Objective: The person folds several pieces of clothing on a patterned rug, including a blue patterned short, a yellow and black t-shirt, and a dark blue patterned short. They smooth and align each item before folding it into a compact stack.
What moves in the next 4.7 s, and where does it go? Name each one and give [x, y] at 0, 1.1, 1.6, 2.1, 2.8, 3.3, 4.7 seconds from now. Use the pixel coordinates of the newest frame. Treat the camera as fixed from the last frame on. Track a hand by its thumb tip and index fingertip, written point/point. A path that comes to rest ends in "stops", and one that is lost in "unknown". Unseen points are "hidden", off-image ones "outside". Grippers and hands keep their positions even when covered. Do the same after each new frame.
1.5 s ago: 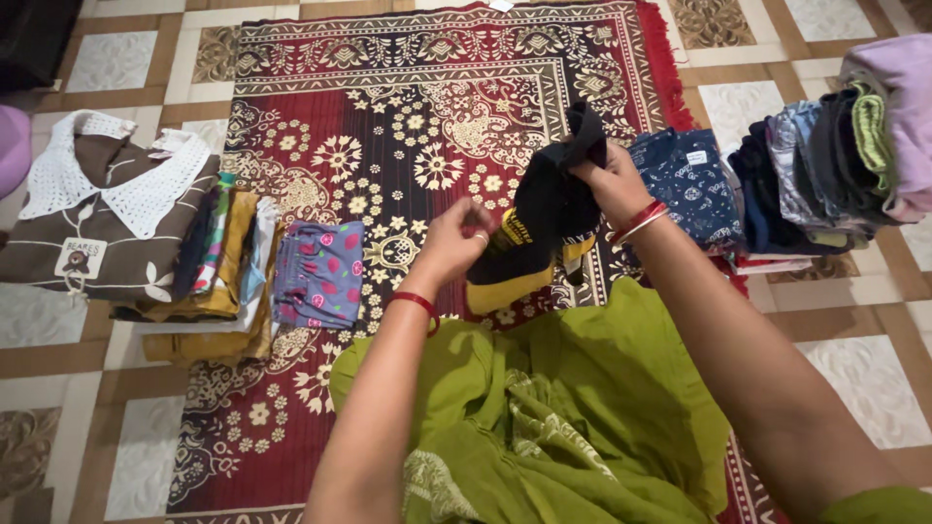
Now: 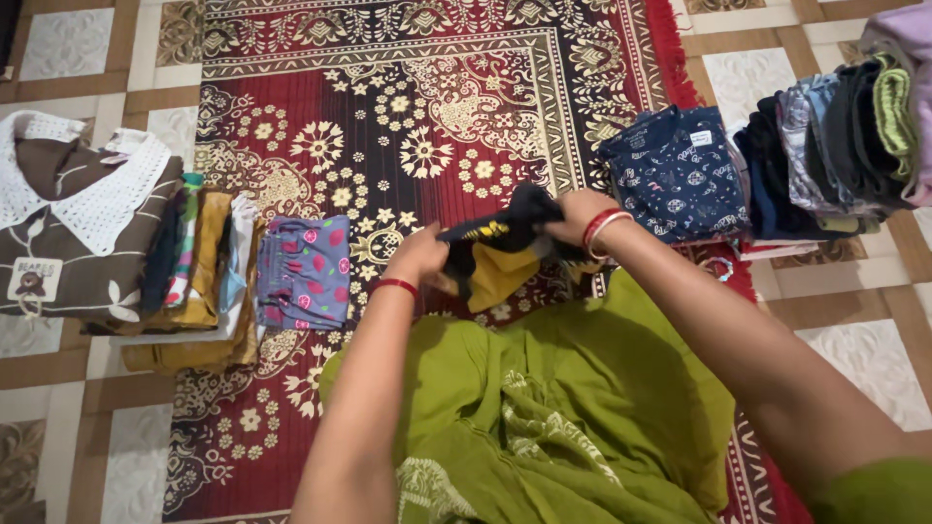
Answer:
yellow and black t-shirt: [501, 247] [484, 201] [482, 198] [483, 199] [486, 210] [472, 218] [467, 201]
left hand: [445, 274]/[445, 227] [460, 319]/[442, 273] [457, 311]/[442, 271] [433, 283]/[437, 279] [412, 264]/[404, 254] [389, 291]/[372, 281] [377, 243]/[381, 229]
right hand: [542, 231]/[559, 220] [546, 291]/[525, 255] [552, 282]/[526, 257] [550, 270]/[531, 256] [544, 260]/[541, 261] [509, 295]/[513, 279] [554, 193]/[542, 182]

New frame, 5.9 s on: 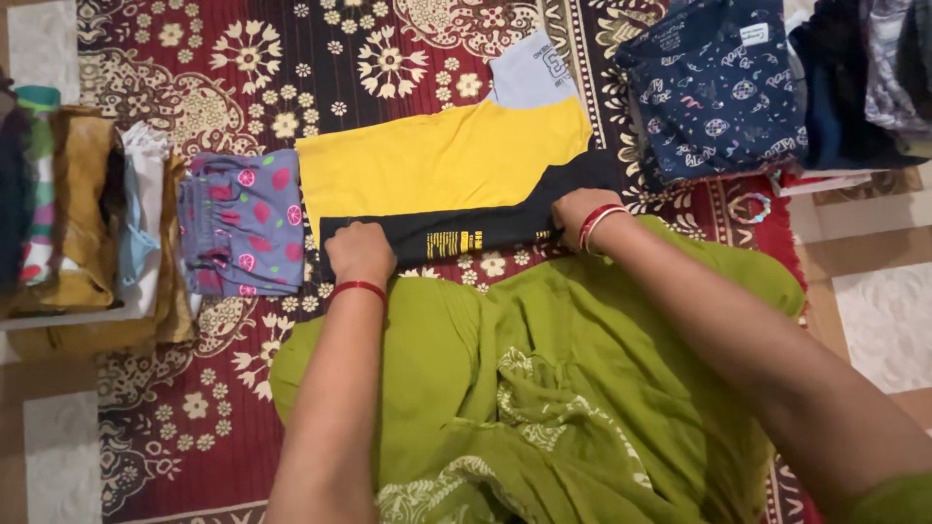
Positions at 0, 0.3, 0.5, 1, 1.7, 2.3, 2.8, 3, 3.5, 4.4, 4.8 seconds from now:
left hand: [377, 247]/[371, 237] [382, 229]/[387, 206] [382, 226]/[383, 213] [361, 226]/[353, 201] [507, 222]/[514, 186] [526, 225]/[511, 197] [529, 165]/[529, 160] [518, 165]/[512, 151] [532, 166]/[526, 143] [524, 227]/[524, 196] [501, 238]/[492, 200]
right hand: [573, 230]/[567, 225] [546, 197]/[537, 176] [539, 194]/[533, 190] [528, 198]/[513, 172] [589, 202]/[607, 184] [599, 166]/[609, 167] [578, 161]/[579, 145] [584, 165]/[582, 148] [588, 161]/[589, 131] [587, 198]/[571, 196] [575, 208]/[559, 206]

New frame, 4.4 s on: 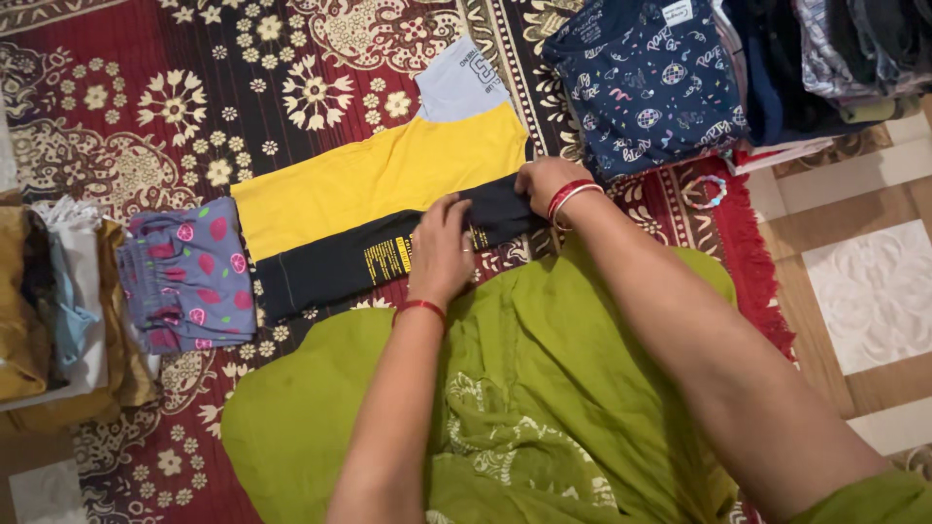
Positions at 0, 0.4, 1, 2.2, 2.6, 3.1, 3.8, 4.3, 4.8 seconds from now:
yellow and black t-shirt: [393, 204] [387, 208] [402, 209] [403, 199] [396, 200] [408, 235] [400, 251] [405, 250] [396, 249]
left hand: [468, 236]/[463, 205] [447, 249]/[433, 212] [449, 276]/[421, 227] [383, 168]/[372, 121] [318, 163]/[318, 151] [306, 243]/[308, 232] [303, 271]/[287, 258] [266, 271]/[251, 259] [299, 248]/[309, 254]
right hand: [537, 192]/[522, 191] [525, 205]/[509, 205] [450, 274]/[415, 228] [448, 130]/[419, 99] [458, 97]/[462, 90] [497, 172]/[507, 169] [469, 248]/[491, 238] [366, 280]/[368, 270] [343, 233]/[344, 223]

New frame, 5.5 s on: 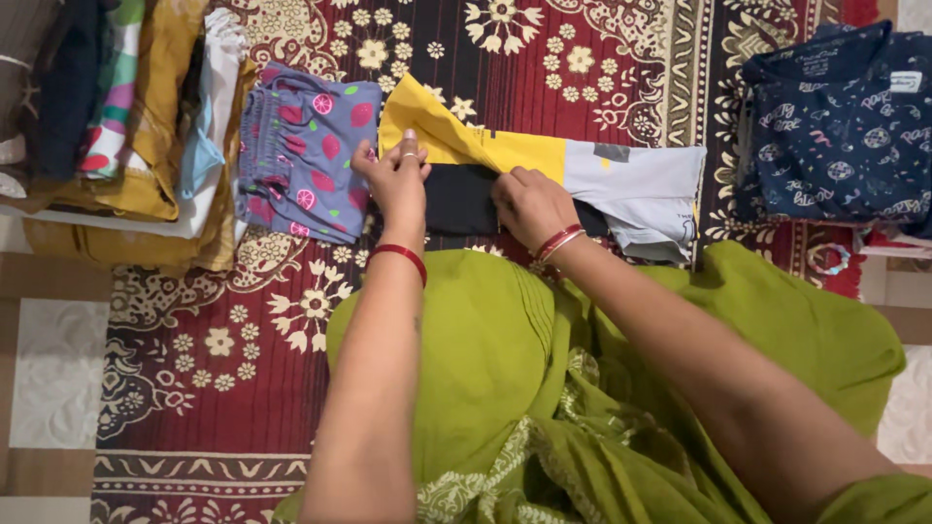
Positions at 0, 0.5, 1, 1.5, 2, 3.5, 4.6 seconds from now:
yellow and black t-shirt: [536, 183] [536, 188] [529, 187] [520, 178] [512, 180] stops
left hand: [410, 137]/[375, 139] [385, 126]/[400, 149] [383, 156]/[355, 136] [460, 180]/[459, 155] [599, 206]/[594, 161] [594, 187]/[586, 178] [610, 213]/[619, 194]
right hand: [500, 203]/[501, 195] [517, 196]/[486, 176] [522, 211]/[493, 187] [596, 183]/[581, 157] [658, 191]/[648, 156] [651, 211]/[638, 198] [616, 199]/[611, 193]

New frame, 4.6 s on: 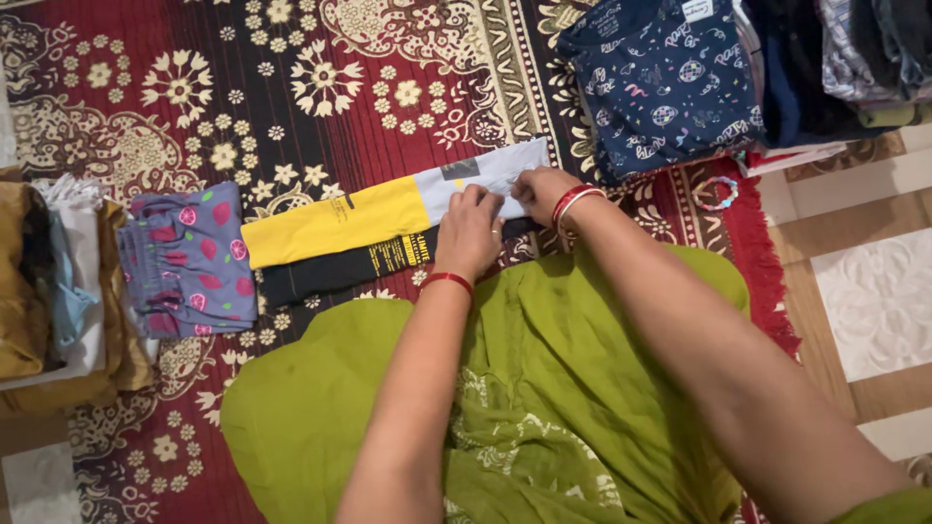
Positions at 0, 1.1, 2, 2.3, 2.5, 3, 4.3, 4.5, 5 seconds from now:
yellow and black t-shirt: [403, 221] [412, 218] [403, 222] [405, 223] [431, 211] [481, 198] [488, 190] [490, 186] [441, 133]
left hand: [499, 221]/[501, 200] [289, 249]/[267, 247] [288, 244]/[264, 253] [283, 229]/[266, 235] [360, 201]/[335, 200] [550, 199]/[534, 173] [440, 198]/[401, 185] [439, 192]/[423, 188] [474, 224]/[485, 205]
right hand: [523, 197]/[518, 192] [374, 244]/[358, 238] [363, 251]/[354, 246] [357, 230]/[358, 219] [393, 176]/[394, 190] [533, 153]/[535, 158] [534, 143]/[550, 140] [491, 176]/[495, 199] [499, 132]/[478, 139]

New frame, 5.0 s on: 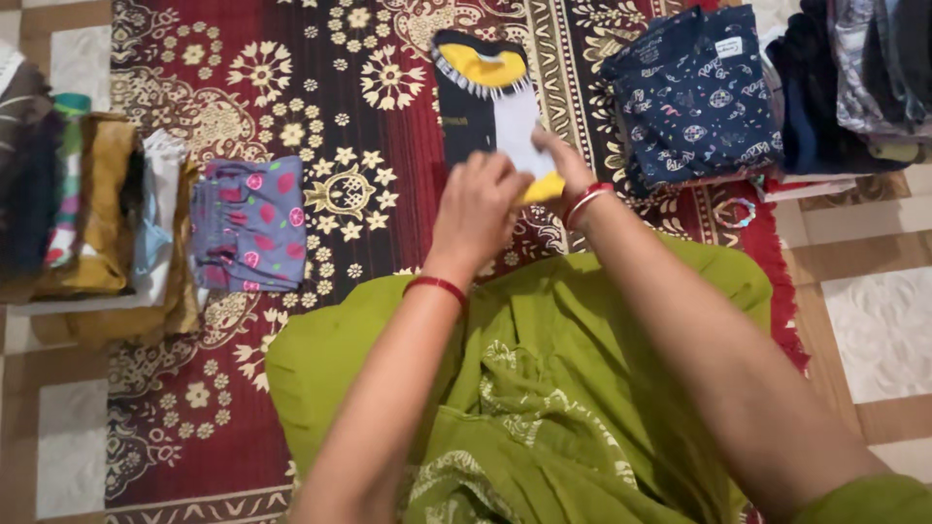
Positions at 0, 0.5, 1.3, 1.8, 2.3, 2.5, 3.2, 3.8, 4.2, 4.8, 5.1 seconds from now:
yellow and black t-shirt: [495, 124] [485, 191] [484, 193] [484, 193] [487, 194] [488, 193] [488, 186] [486, 190] [483, 206] [281, 221] [260, 217]
left hand: [516, 197]/[529, 178] [465, 242]/[440, 221] [477, 246]/[477, 208] [479, 238]/[471, 217] [487, 228]/[482, 225] [486, 229]/[483, 229] [496, 214]/[496, 208] [476, 213]/[447, 192] [468, 219]/[442, 169] [256, 238]/[226, 189] [236, 253]/[209, 202]
right hand: [540, 133]/[519, 140] [521, 221]/[526, 210] [499, 235]/[487, 204] [498, 224]/[495, 209] [495, 229]/[495, 213] [495, 231]/[494, 217] [515, 198]/[525, 196] [511, 207]/[522, 178] [496, 222]/[499, 167] [320, 239]/[305, 176] [305, 247]/[282, 189]

